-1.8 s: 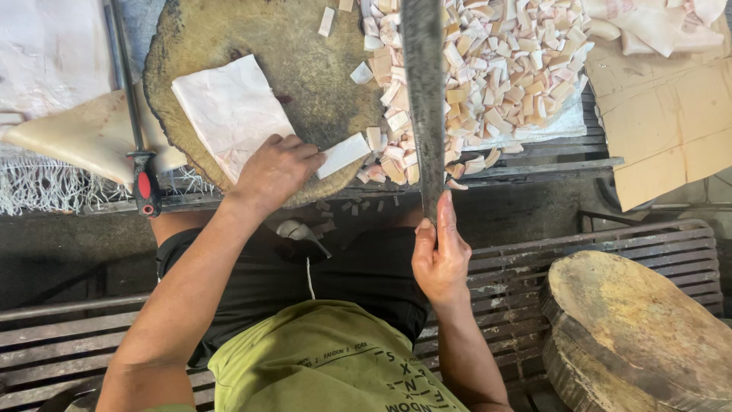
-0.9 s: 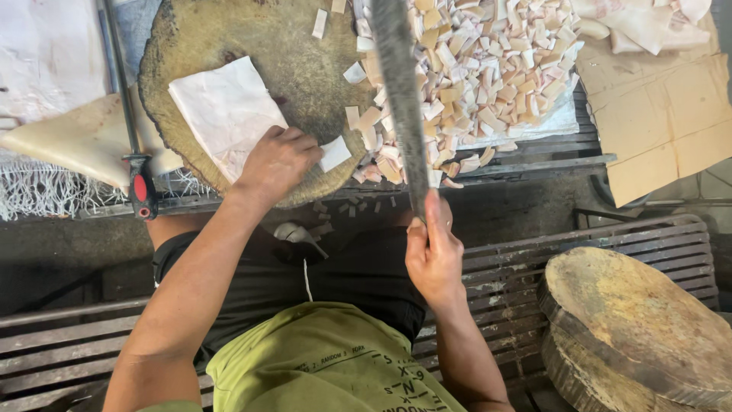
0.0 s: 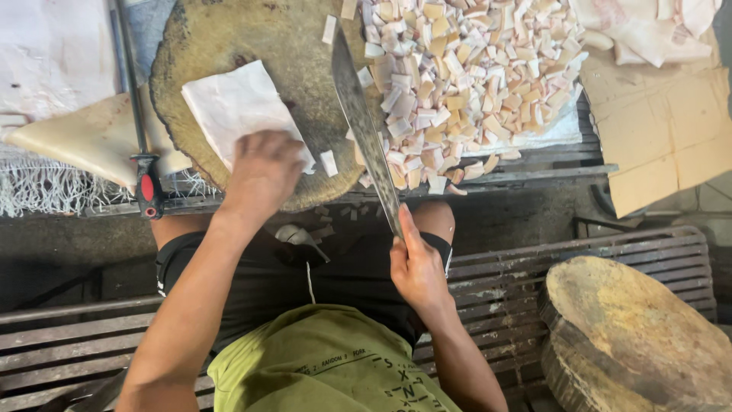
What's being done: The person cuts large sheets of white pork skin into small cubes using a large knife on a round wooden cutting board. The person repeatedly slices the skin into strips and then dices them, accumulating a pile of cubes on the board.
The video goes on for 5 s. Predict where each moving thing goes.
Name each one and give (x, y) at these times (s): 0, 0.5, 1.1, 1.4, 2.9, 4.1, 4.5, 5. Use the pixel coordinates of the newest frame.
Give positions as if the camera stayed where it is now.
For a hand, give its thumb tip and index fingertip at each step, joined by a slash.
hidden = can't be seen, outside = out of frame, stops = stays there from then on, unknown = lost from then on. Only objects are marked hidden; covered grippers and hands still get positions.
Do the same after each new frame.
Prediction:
large knife: (366, 137) (390, 121) (388, 115) (383, 123) (337, 127) (352, 138) (439, 106) (361, 108)
square pork skin sheet: (241, 117) (263, 124) (322, 152) (304, 158) (300, 161) (297, 162) stops
left hand: (298, 167)/(297, 150) (252, 130)/(216, 116) (312, 129)/(314, 106) (311, 141)/(301, 113) (269, 215)/(278, 194) (284, 205)/(290, 189) (285, 205)/(290, 189) (293, 195)/(297, 183)
right hand: (397, 243)/(406, 205) (409, 202)/(413, 170) (407, 198)/(413, 164) (402, 221)/(412, 187) (379, 235)/(383, 199) (381, 226)/(388, 189) (390, 236)/(407, 213) (391, 221)/(398, 187)

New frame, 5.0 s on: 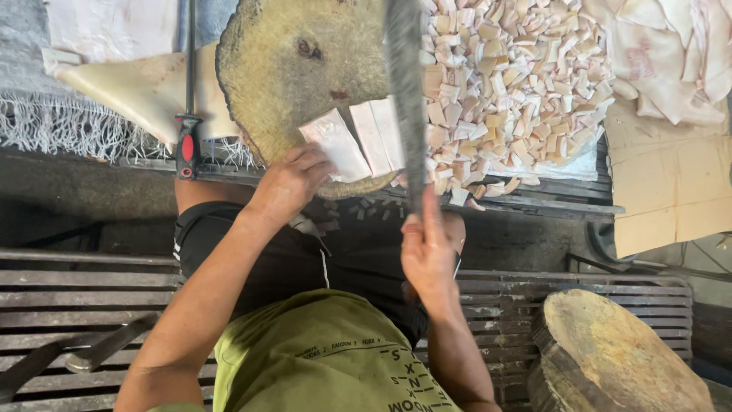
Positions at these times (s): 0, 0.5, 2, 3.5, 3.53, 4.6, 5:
large knife: (408, 109) (352, 146) (432, 156) (408, 130) (423, 122) (474, 134) (421, 124)
pale pink pork skin strip: hidden hidden (334, 164) (355, 160) stops
left hand: (322, 181)/(329, 170) (321, 184)/(326, 163) (351, 131)/(379, 113) (330, 180)/(335, 157) (331, 180)/(335, 157) (344, 176)/(345, 154) (346, 178)/(345, 152)
right hand: (415, 222)/(431, 189) (384, 248)/(389, 208) (415, 228)/(437, 199) (418, 235)/(435, 200) (425, 237)/(445, 203) (438, 246)/(466, 222) (420, 251)/(442, 220)

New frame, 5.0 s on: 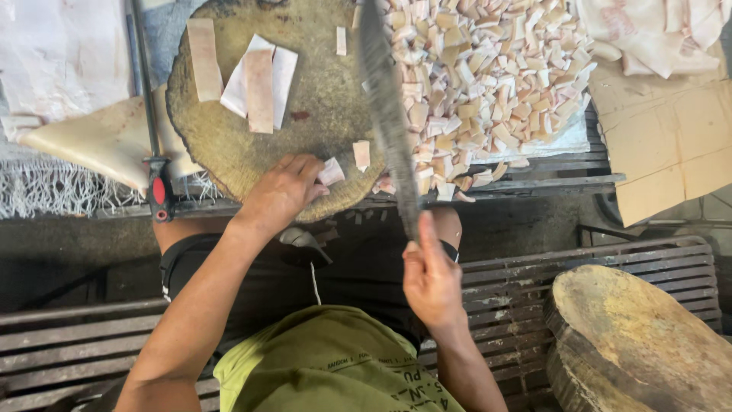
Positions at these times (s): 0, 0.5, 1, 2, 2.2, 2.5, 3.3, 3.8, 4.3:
large knife: (391, 126) (364, 145) (375, 163) (360, 175) (386, 140) (353, 165) (429, 133) (367, 151) (381, 131)
pinkish tan pork skin strip: (260, 92) (261, 82) (235, 80) (328, 177) (330, 173) (331, 173) (330, 172) (319, 177) hidden
white pork skin strip: (236, 88) (236, 88) (236, 88) (236, 88) (236, 88) (236, 88) (236, 88) (236, 88) (254, 69)
left hand: (326, 193)/(320, 166) (294, 160)/(286, 126) (228, 93)/(226, 76) (301, 202)/(302, 182) (307, 197)/(308, 181) (312, 193)/(315, 180) (316, 192)/(317, 179) (284, 160)/(280, 150) (298, 116)/(266, 81)
right hand: (411, 255)/(428, 220) (398, 249)/(406, 211) (406, 247)/(412, 213) (399, 253)/(406, 219) (413, 253)/(424, 216) (394, 249)/(397, 215) (423, 259)/(441, 228) (399, 270)/(408, 234) (408, 219)/(413, 185)

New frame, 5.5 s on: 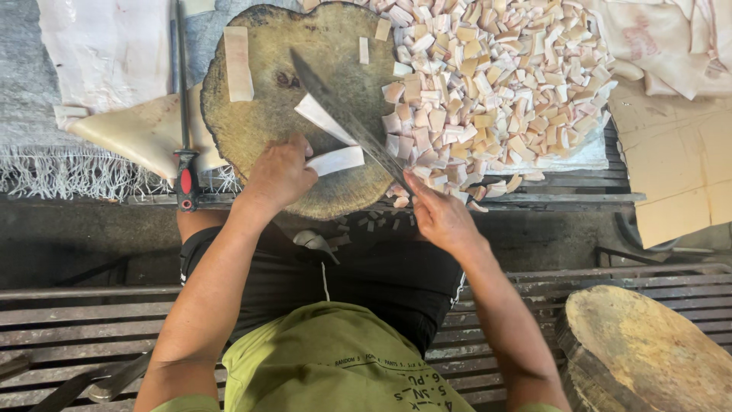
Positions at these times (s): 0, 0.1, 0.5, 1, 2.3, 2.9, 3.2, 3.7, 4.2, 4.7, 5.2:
large knife: (360, 132) (349, 134) (377, 166) (381, 136) (361, 161) (383, 140) (350, 163) (345, 173) (416, 153) (346, 196) (385, 149)
white pork skin strip: (334, 161) (330, 162) (326, 165) (343, 179) (346, 181) (343, 179) (341, 180) (336, 183) (340, 177) hidden hidden
white pork skin strip: (324, 119) (330, 117) (329, 120) (344, 65) (349, 71) (349, 71) (349, 71) (349, 71) (361, 82) (275, 66) (352, 177)
left hand: (309, 168)/(306, 153) (306, 169)/(303, 157) (305, 165)/(300, 158) (324, 180)/(327, 167) (321, 206)/(323, 187) (329, 198)/(330, 184) (331, 196)/(331, 184) (329, 202)/(324, 184) (343, 85)/(391, 64) (288, 62)/(274, 49) (350, 197)/(348, 172)
right hand: (418, 203)/(407, 170) (424, 198)/(408, 166) (447, 234)/(434, 203) (413, 218)/(415, 185) (398, 255)/(399, 217) (412, 254)/(422, 219) (390, 257)/(391, 219) (385, 265)/(386, 227) (419, 249)/(434, 215) (401, 279)/(400, 242) (410, 236)/(418, 203)

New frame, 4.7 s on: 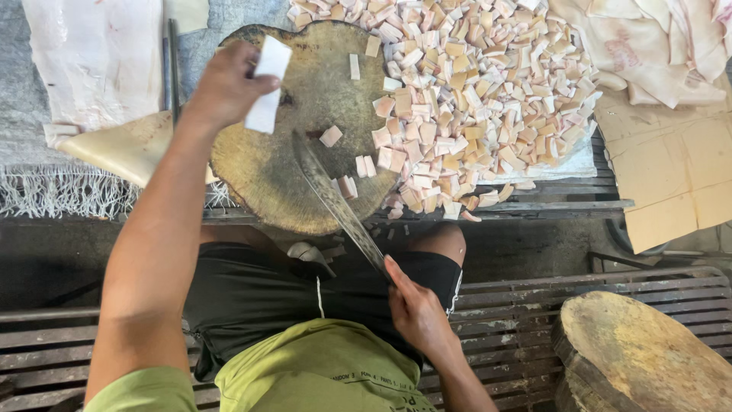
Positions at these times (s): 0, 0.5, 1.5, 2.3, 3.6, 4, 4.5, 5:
large knife: (340, 208) (378, 161) (366, 184) (338, 183) (411, 109) (394, 113) (383, 151) (384, 140)
white pork skin strip: (268, 85) (346, 192) (330, 199) (330, 196) hidden hidden hidden hidden
tan pork skin strip: (231, 81) (231, 81) (231, 81) (231, 81) (231, 81) (228, 37) (248, 56) (341, 174)
left hand: (280, 78)/(267, 65) (344, 209)/(342, 185) (298, 218)/(313, 203) (310, 214)/(321, 197) (341, 217)/(338, 202) (279, 91)/(235, 45) (260, 67)/(252, 53) (307, 190)/(319, 167)
right hand: (397, 290)/(394, 254) (405, 247)/(412, 214) (397, 269)/(400, 233) (388, 271)/(389, 236) (437, 189)/(439, 155) (404, 192)/(413, 158) (391, 223)/(399, 191) (399, 244)/(411, 207)

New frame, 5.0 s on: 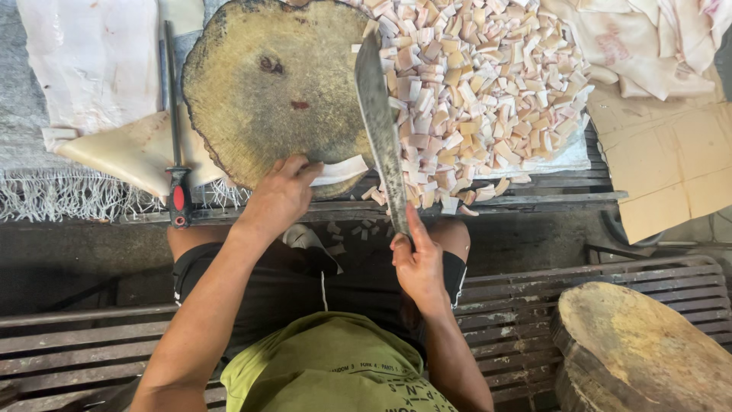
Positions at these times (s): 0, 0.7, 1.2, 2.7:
large knife: (381, 137) (429, 118) (387, 123) (340, 190)
left hand: (306, 189)/(318, 166) (312, 198)/(310, 181) (318, 191)/(317, 176) (299, 194)/(295, 180)
right hand: (398, 240)/(410, 203) (425, 237)/(442, 210) (401, 238)/(415, 208) (389, 261)/(385, 226)

